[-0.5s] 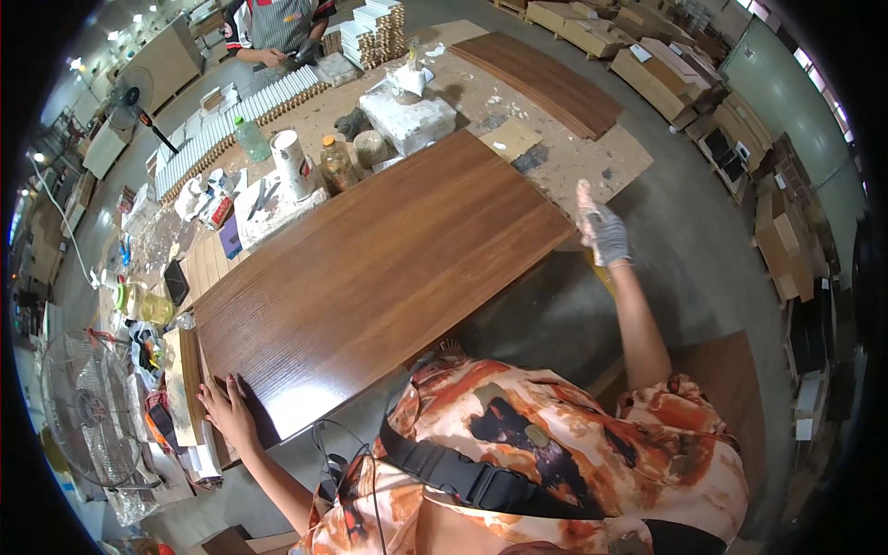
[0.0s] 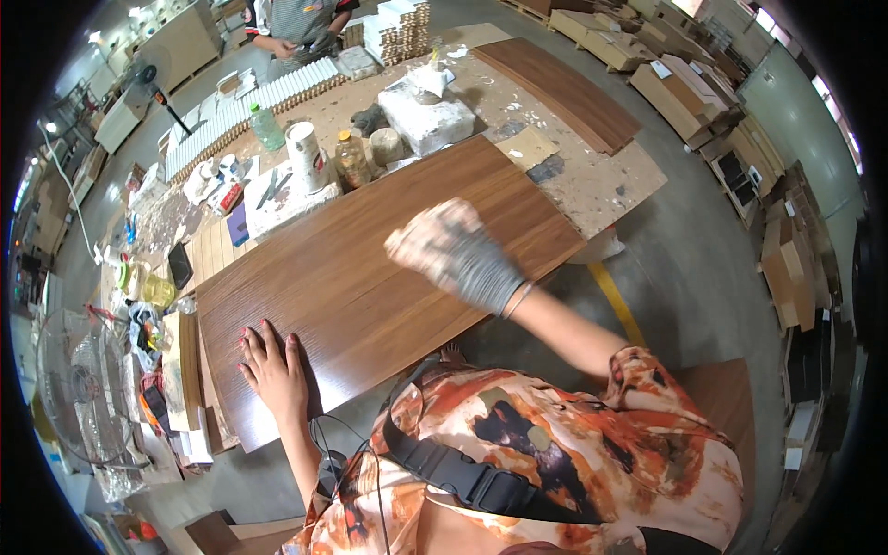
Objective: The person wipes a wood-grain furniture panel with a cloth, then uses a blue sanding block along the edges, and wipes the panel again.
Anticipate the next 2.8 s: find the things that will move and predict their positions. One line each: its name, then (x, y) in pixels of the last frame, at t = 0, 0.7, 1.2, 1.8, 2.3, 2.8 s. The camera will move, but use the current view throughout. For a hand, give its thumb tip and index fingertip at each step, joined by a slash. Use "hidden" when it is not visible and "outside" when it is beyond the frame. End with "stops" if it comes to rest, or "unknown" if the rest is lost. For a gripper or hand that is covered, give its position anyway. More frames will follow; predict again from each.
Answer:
large wood-grain furniture panel: (384, 284) (384, 284) (384, 284) (384, 284) (384, 284) (363, 288)
crumpled whitish wiping cloth: (427, 233) (367, 189) (403, 177) (435, 220) (442, 255) (529, 166)
right hand: (440, 257)/(417, 238) (373, 206)/(348, 200) (417, 178)/(391, 172) (452, 229)/(425, 213) (462, 283)/(446, 264) (537, 183)/(521, 159)

